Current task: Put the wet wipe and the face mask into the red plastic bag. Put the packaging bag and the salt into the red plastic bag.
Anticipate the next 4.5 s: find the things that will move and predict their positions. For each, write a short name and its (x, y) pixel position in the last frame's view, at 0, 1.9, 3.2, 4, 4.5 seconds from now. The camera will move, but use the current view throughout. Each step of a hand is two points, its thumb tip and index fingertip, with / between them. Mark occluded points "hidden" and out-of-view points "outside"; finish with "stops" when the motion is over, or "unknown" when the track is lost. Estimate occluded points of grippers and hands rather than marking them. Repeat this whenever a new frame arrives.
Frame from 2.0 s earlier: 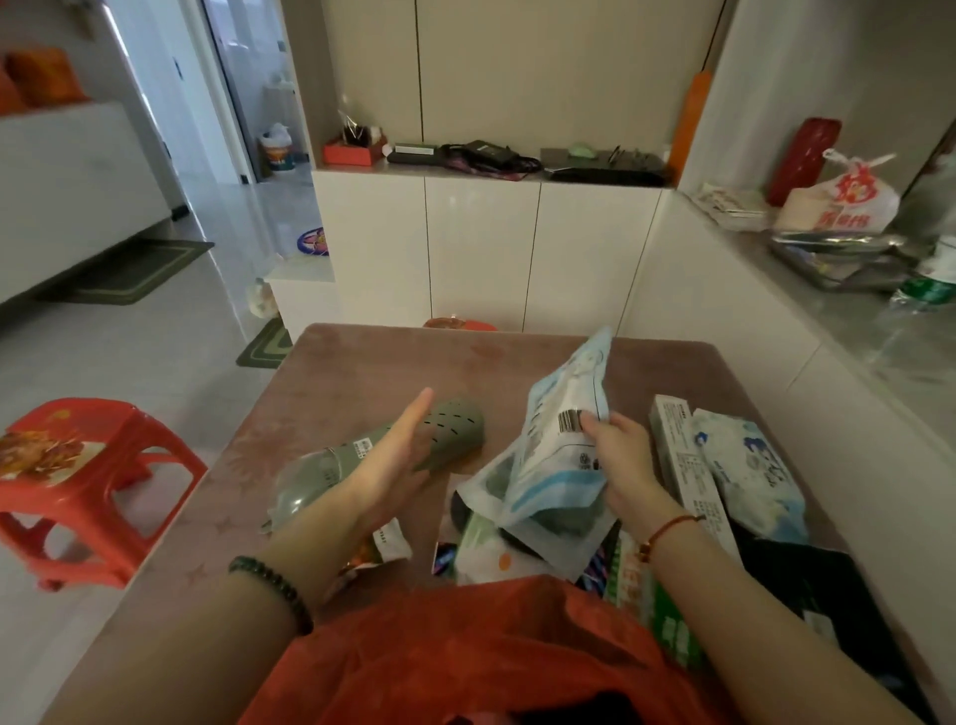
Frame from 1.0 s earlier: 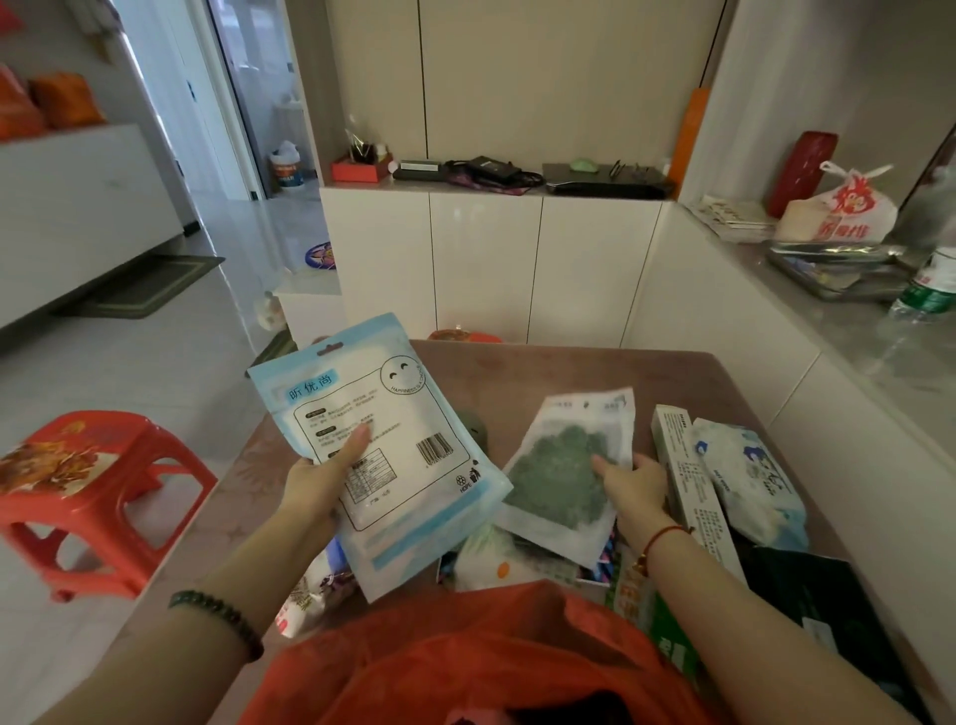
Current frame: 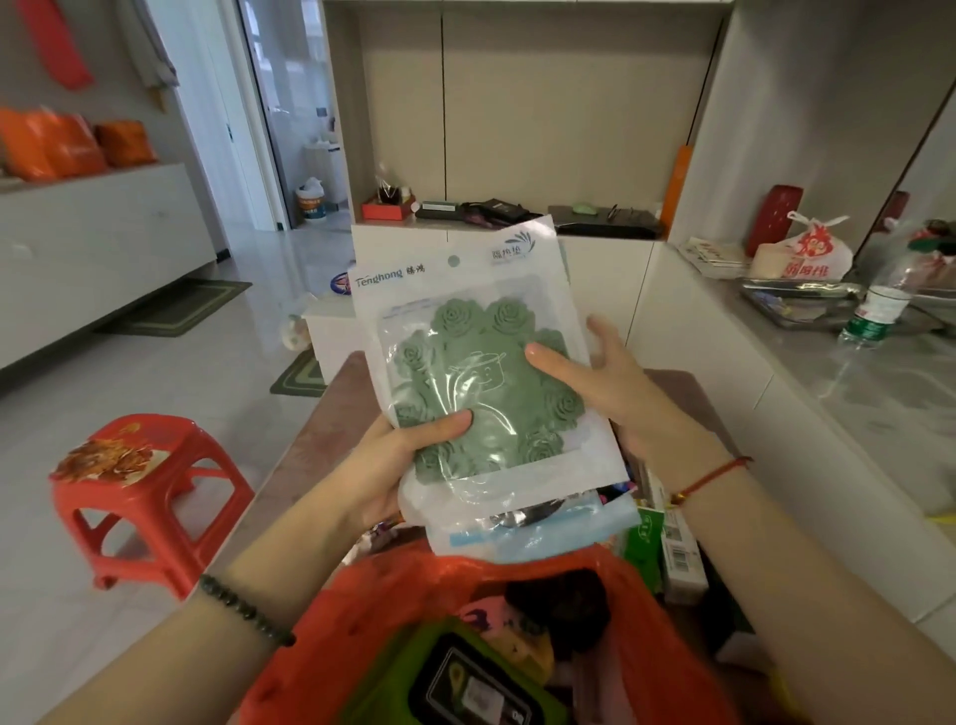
blue and white face mask packet: (515, 526) (532, 614) stops
green and white disposable glove pack: (639, 546) (542, 512) (391, 432) (442, 453) (404, 473)
packaged black eye mask: (468, 510) (468, 510) (514, 477) (435, 388) (398, 421)
left hand: (476, 424)/(482, 390) (421, 432)/(419, 452) (396, 423)/(395, 415) (437, 417)/(438, 405) (396, 444)/(393, 434)
right hand: (509, 359)/(552, 322) (536, 525)/(551, 479) (524, 485)/(532, 469) (528, 398)/(532, 378) (534, 494)/(545, 490)

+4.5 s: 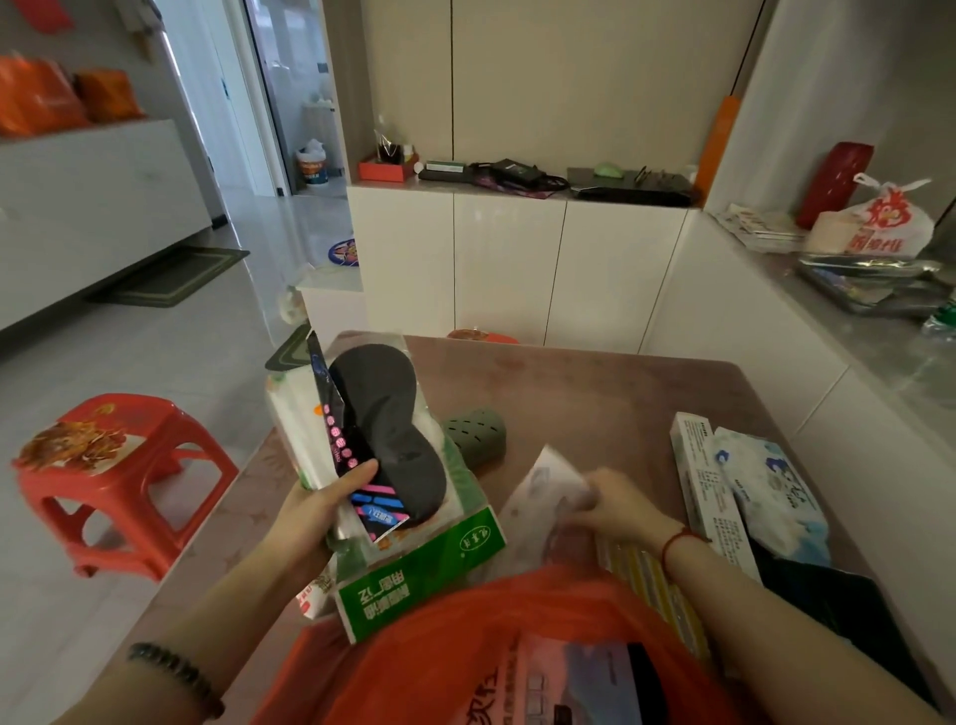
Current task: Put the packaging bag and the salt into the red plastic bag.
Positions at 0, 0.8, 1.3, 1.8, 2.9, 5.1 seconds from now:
red plastic bag: (500, 650) (500, 650) outside (460, 716) outside outside
green and white disposable glove pack: (388, 501) outside outside outside hidden hidden
packaged black eye mask: (381, 433) hidden hidden hidden outside outside
packaged pink silicone mat: (535, 516) hidden hidden outside outside outside
white printed salt bag: (314, 598) (314, 598) (314, 598) (314, 598) (314, 598) (487, 642)
yellow striped scouring pad: (650, 590) hidden hidden hidden hidden (875, 564)
right hand: (555, 525)/(570, 522) (536, 388)/(566, 346) outside outside/(626, 673) (401, 504)/(388, 472) outside/(791, 415)

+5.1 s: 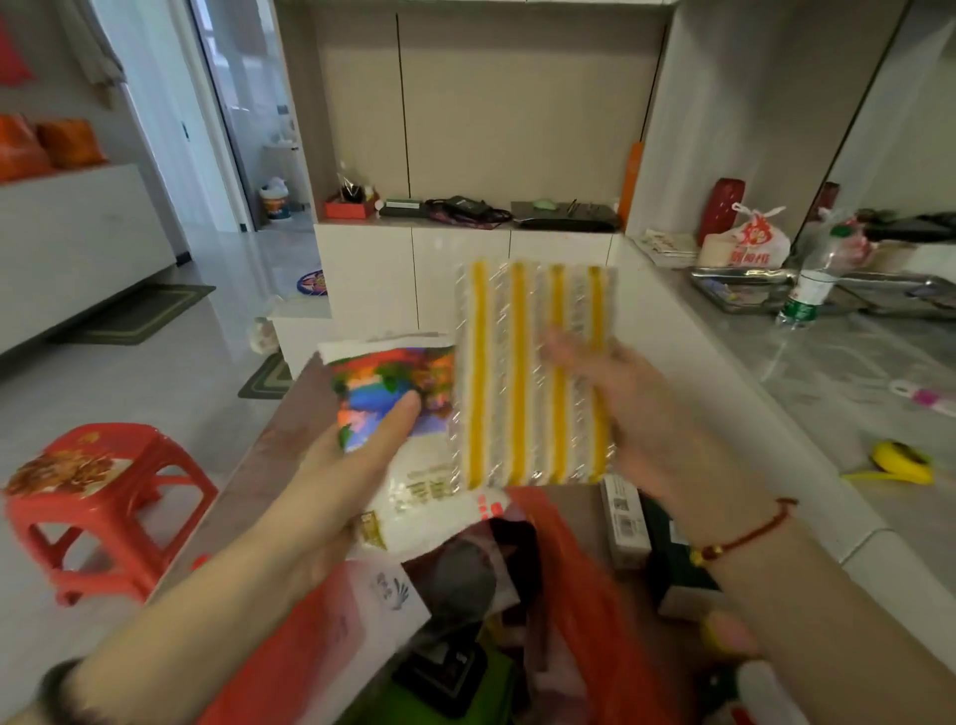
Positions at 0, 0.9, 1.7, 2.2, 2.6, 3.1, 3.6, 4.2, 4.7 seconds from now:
red plastic bag: (478, 635) hidden hidden (413, 671) (436, 667) (444, 668) (458, 682) (438, 685) (452, 675)
white printed salt bag: (411, 441) hidden outside outside outside outside outside outside outside
yellow striped scouring pad: (533, 374) hidden outside outside stops

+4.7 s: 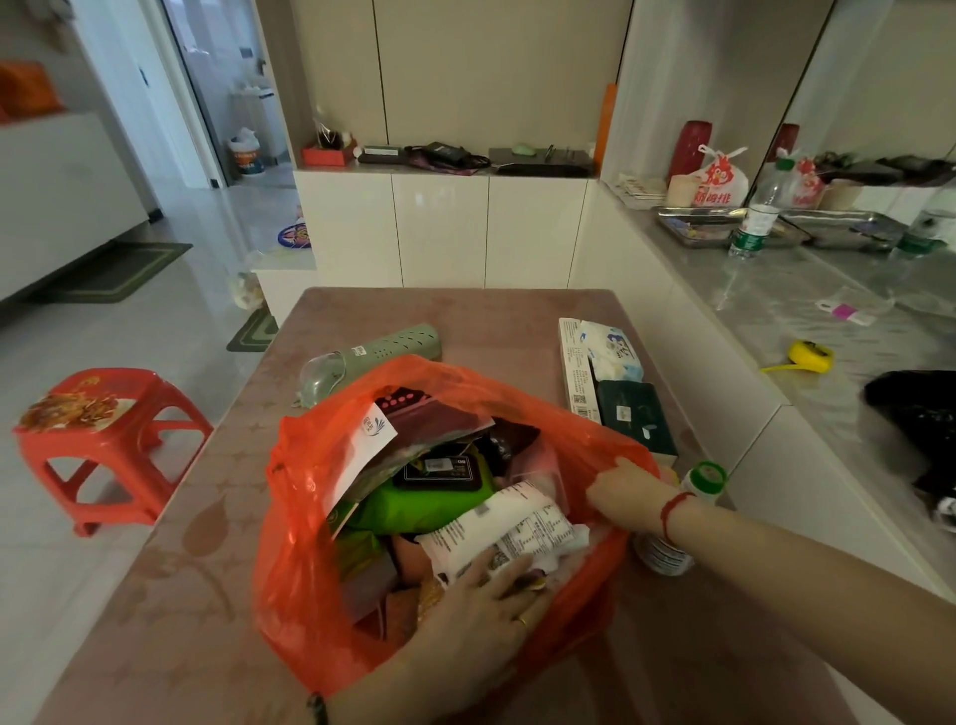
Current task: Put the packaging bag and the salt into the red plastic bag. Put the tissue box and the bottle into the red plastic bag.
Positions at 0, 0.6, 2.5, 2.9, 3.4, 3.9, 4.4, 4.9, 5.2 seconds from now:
red plastic bag: (441, 531) (440, 538) (475, 560) (471, 553) (467, 546) (464, 557) (449, 486) stops
white bottle with green cap: (675, 526) (675, 526) (702, 516) (561, 557) (402, 602) (385, 618) stops
dark green tissue pack: (635, 419) (635, 419) (635, 419) (635, 419) (635, 419) (635, 419) (632, 402) (650, 316) (549, 326)
left hand: (502, 686)/(521, 628) (506, 701)/(512, 618) (355, 446)/(310, 358) unknown
right hand: (599, 500)/(606, 510) (670, 582)/(671, 594) (676, 472)/(702, 476) unknown

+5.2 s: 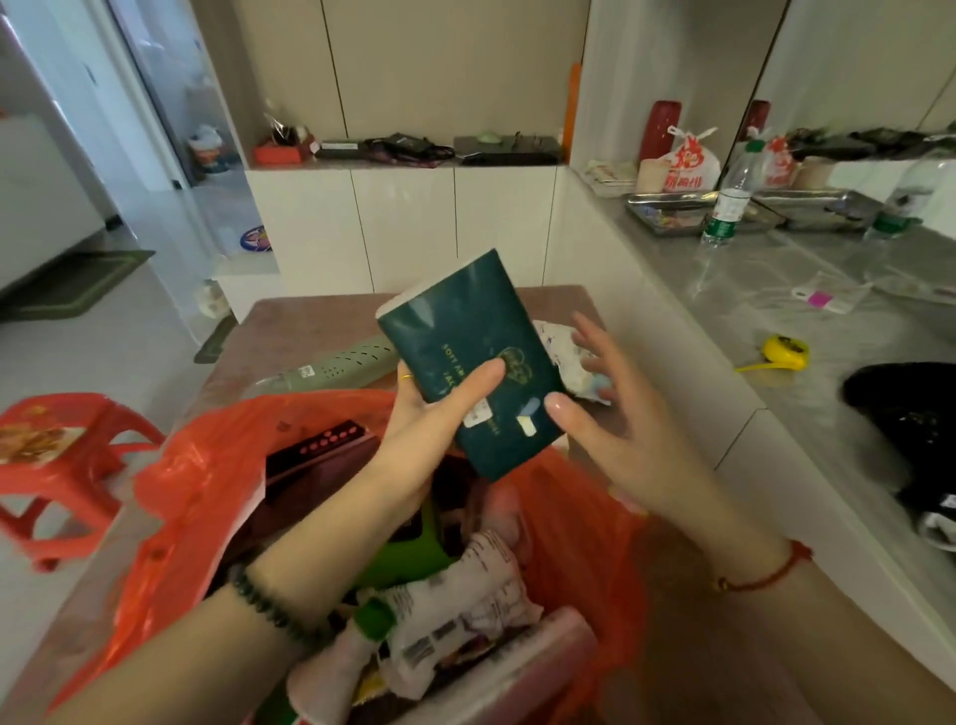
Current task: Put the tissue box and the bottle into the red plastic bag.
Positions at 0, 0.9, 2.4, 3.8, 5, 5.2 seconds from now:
red plastic bag: (388, 561) (405, 567) (374, 650) outside (288, 657) (273, 628)
dark green tissue pack: (475, 363) (461, 475) (498, 444) stops
small pink jar with yellow lid: (630, 509) (630, 509) (344, 583) (266, 680) hidden hidden
yellow-green cling film roll: hidden hidden outside (156, 565) outside outside
left hand: (515, 370)/(469, 338) (465, 425)/(468, 462) (152, 596)/(120, 648) outside/(38, 493) outside outside
right hand: (529, 401)/(564, 310) (582, 402)/(569, 412) (312, 580)/(353, 556) (230, 609)/(247, 491) (627, 373)/(600, 378) (591, 155)/(599, 146)

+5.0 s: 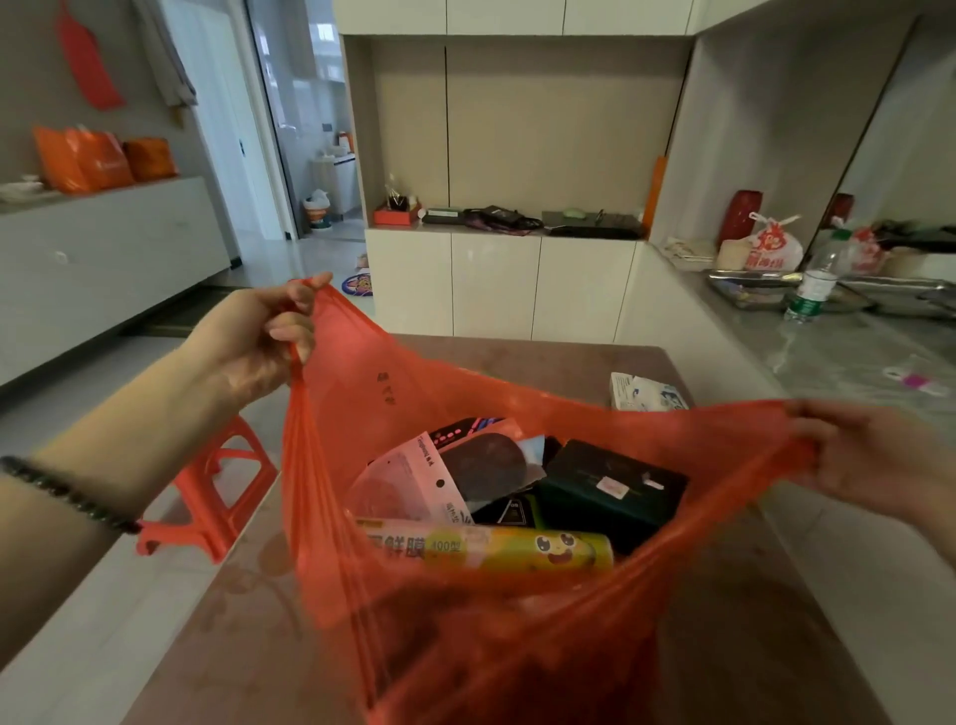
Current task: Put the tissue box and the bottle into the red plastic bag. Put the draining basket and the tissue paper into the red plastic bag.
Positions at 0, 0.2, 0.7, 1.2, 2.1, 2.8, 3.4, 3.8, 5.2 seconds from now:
red plastic bag: (500, 561) (508, 528) (530, 478) (502, 409) (549, 494) stops
green perforated draining holder: (438, 399) (438, 399) (438, 399) (438, 399) (419, 409) (508, 277) (526, 316) (504, 430) (511, 479)
long aluminum foil box: (623, 392) (623, 392) (623, 392) (623, 392) (623, 392) (630, 415) (642, 347) (590, 374) (575, 478)
left hand: (325, 295)/(331, 276) (313, 219)/(334, 211) (355, 287)/(371, 301) (382, 354)/(372, 347) (416, 399)/(385, 425) (506, 246)/(511, 257) (488, 279)/(524, 285) (464, 380)/(519, 404) (460, 494)/(521, 419)
right hand: (755, 393)/(728, 398) (735, 239)/(752, 235) (698, 329)/(709, 336) (555, 232)/(558, 220) (450, 426)/(448, 393) (607, 365)/(623, 362) (627, 345)/(617, 346) (607, 429)/(608, 388) (677, 378)/(663, 374)

